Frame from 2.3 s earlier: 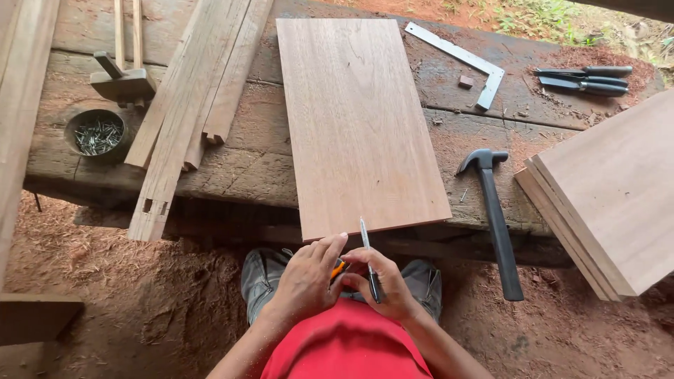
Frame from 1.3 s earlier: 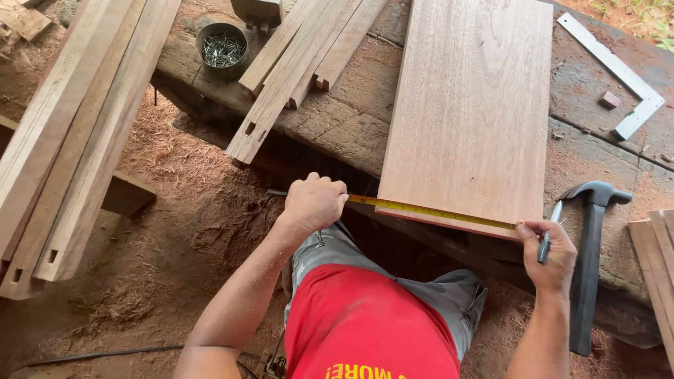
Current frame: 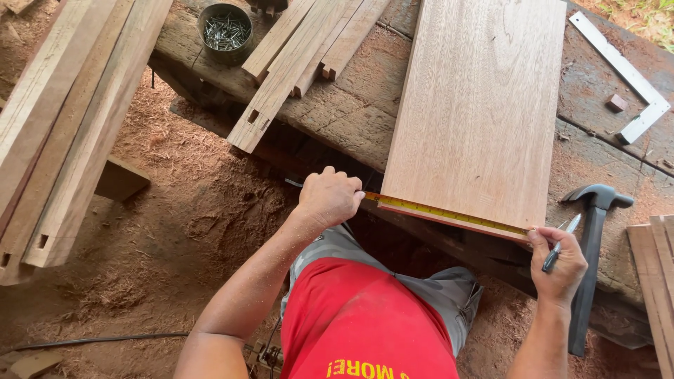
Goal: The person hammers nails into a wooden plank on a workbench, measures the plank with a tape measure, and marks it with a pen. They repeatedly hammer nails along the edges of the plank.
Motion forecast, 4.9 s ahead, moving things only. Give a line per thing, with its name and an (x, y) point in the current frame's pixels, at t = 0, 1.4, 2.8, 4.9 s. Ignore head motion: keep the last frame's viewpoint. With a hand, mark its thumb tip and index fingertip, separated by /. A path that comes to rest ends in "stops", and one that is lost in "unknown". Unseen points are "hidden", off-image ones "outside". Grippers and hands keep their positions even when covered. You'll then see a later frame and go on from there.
orange and black tape measure: (342, 195) (349, 198) (352, 194) (387, 51)
black and clear pen: (560, 244) (582, 276) (552, 252) hidden
left hand: (362, 196)/(354, 193) (374, 197)/(361, 197) (374, 197)/(359, 194) (404, 49)/(397, 52)
right hand: (533, 228)/(541, 234) (576, 260)/(568, 243) (549, 245)/(543, 238) unknown

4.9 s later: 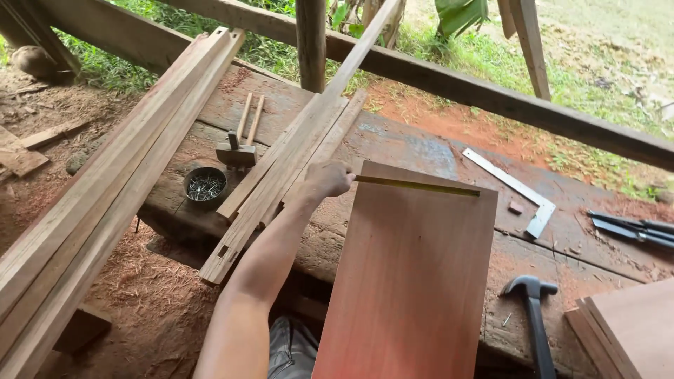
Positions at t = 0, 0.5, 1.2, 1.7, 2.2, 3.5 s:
left hand: (353, 175)/(349, 177) (357, 173)/(358, 174) (358, 176)/(360, 174) (358, 174)/(362, 170) (358, 178)/(362, 177) (363, 177)/(360, 176)

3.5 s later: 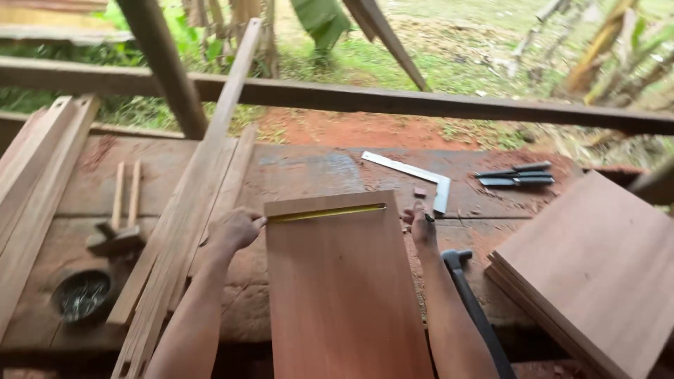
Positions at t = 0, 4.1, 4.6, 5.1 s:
wide wooden plank: (342, 290) (342, 290) (350, 311) (347, 269)
orange and black tape measure: (251, 222) (226, 295) stops
black and clear pen: (204, 241) (205, 284) (213, 295) (213, 295)
left hand: (264, 220)/(263, 219) (212, 302)/(205, 296) outside (246, 357)/(276, 359)

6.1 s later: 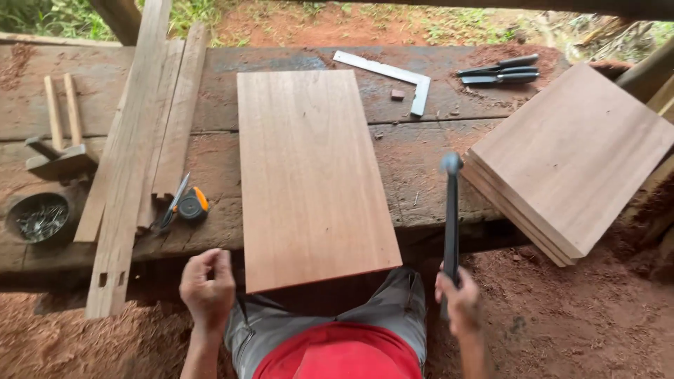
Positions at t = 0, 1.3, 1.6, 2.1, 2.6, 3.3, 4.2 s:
wide wooden plank: (311, 174) (311, 174) (311, 174) (311, 174) (311, 174) (311, 174) (300, 138)
black claw hammer: (451, 232) (446, 270) (444, 273) (440, 298) (456, 283) (418, 281) (446, 285)
small metal nail: (415, 197) (361, 243) (369, 258) (374, 253) (376, 252) (373, 253) (353, 217)
left hand: (223, 252)/(219, 252) (359, 250)/(361, 242) (364, 263)/(367, 258) (367, 262)/(371, 257) (369, 261)/(373, 256) (370, 261)/(372, 256) (341, 238)/(334, 200)
right hand: (436, 274)/(437, 270) (423, 272)/(422, 276) (426, 273)/(429, 275) (441, 320)/(446, 298) (460, 331)/(475, 296) (434, 330)/(441, 293) (444, 318)/(460, 287)

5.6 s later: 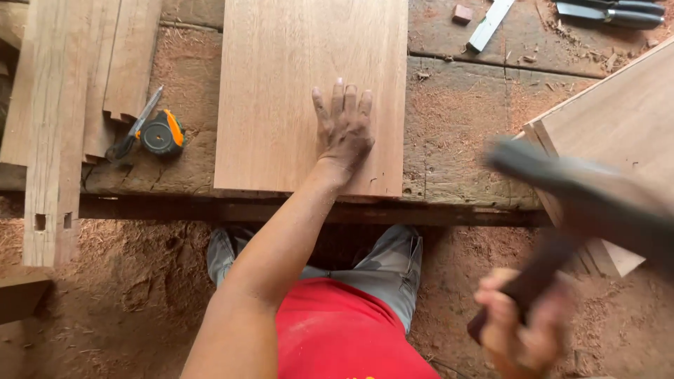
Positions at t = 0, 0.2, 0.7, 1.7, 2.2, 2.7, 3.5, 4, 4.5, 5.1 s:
wide wooden plank: (313, 79) (313, 79) (313, 79) (313, 79) (313, 79) (313, 79) (313, 79) (313, 79) (353, 81) (336, 73)
black claw hammer: (548, 253) (420, 232) (417, 226) (480, 241) (483, 183) (477, 158) (491, 219) (574, 259) (577, 163) (367, 98)
left hand: (358, 115)/(362, 94) (354, 114)/(360, 90) (352, 116)/(358, 92) (260, 146)/(232, 128) (280, 201)/(257, 191) outside outside (264, 82)/(261, 77) (348, 110)/(324, 73) (351, 98)/(312, 60)
right hand: (487, 288)/(498, 269) (433, 264)/(445, 238) (423, 253)/(442, 217) (468, 265)/(497, 239) (467, 196)/(483, 190) (441, 167)/(457, 148) (487, 272)/(518, 250) (602, 287)/outside (646, 93)/(667, 81) outside

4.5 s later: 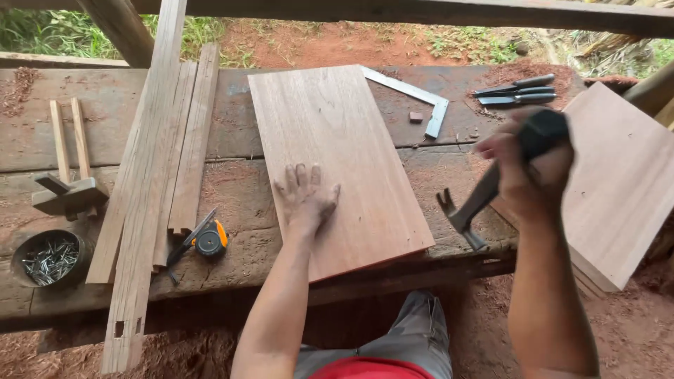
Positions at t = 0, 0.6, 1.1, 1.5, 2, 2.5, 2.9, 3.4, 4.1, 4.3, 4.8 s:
wide wooden plank: (335, 166) (320, 163) (322, 171) (322, 162) (325, 163) (334, 168) stops
black claw hammer: (493, 181) (347, 176) (352, 179) (357, 179) (391, 205) (434, 277) (486, 325) (463, 248) (396, 280) (404, 286) (419, 309)
left hand: (336, 189)/(312, 168) (336, 180)/(302, 161) (337, 169)/(299, 153) (337, 161)/(297, 146) (339, 159)/(298, 146) (332, 197)/(345, 189) (369, 264)/(372, 257) (293, 278)/(294, 271) (284, 278)/(279, 263) (280, 272)/(281, 267) (345, 265)/(345, 268)
right hand: (503, 132)/(512, 124) (286, 103)/(301, 110) (317, 60)/(312, 93) (326, 82)/(325, 108) (427, 168)/(411, 172) (567, 330)/(505, 302) (644, 367)/(565, 343) (591, 290)/(550, 274) (432, 344)/(412, 337) (418, 319)/(403, 311) (413, 334)/(416, 332)

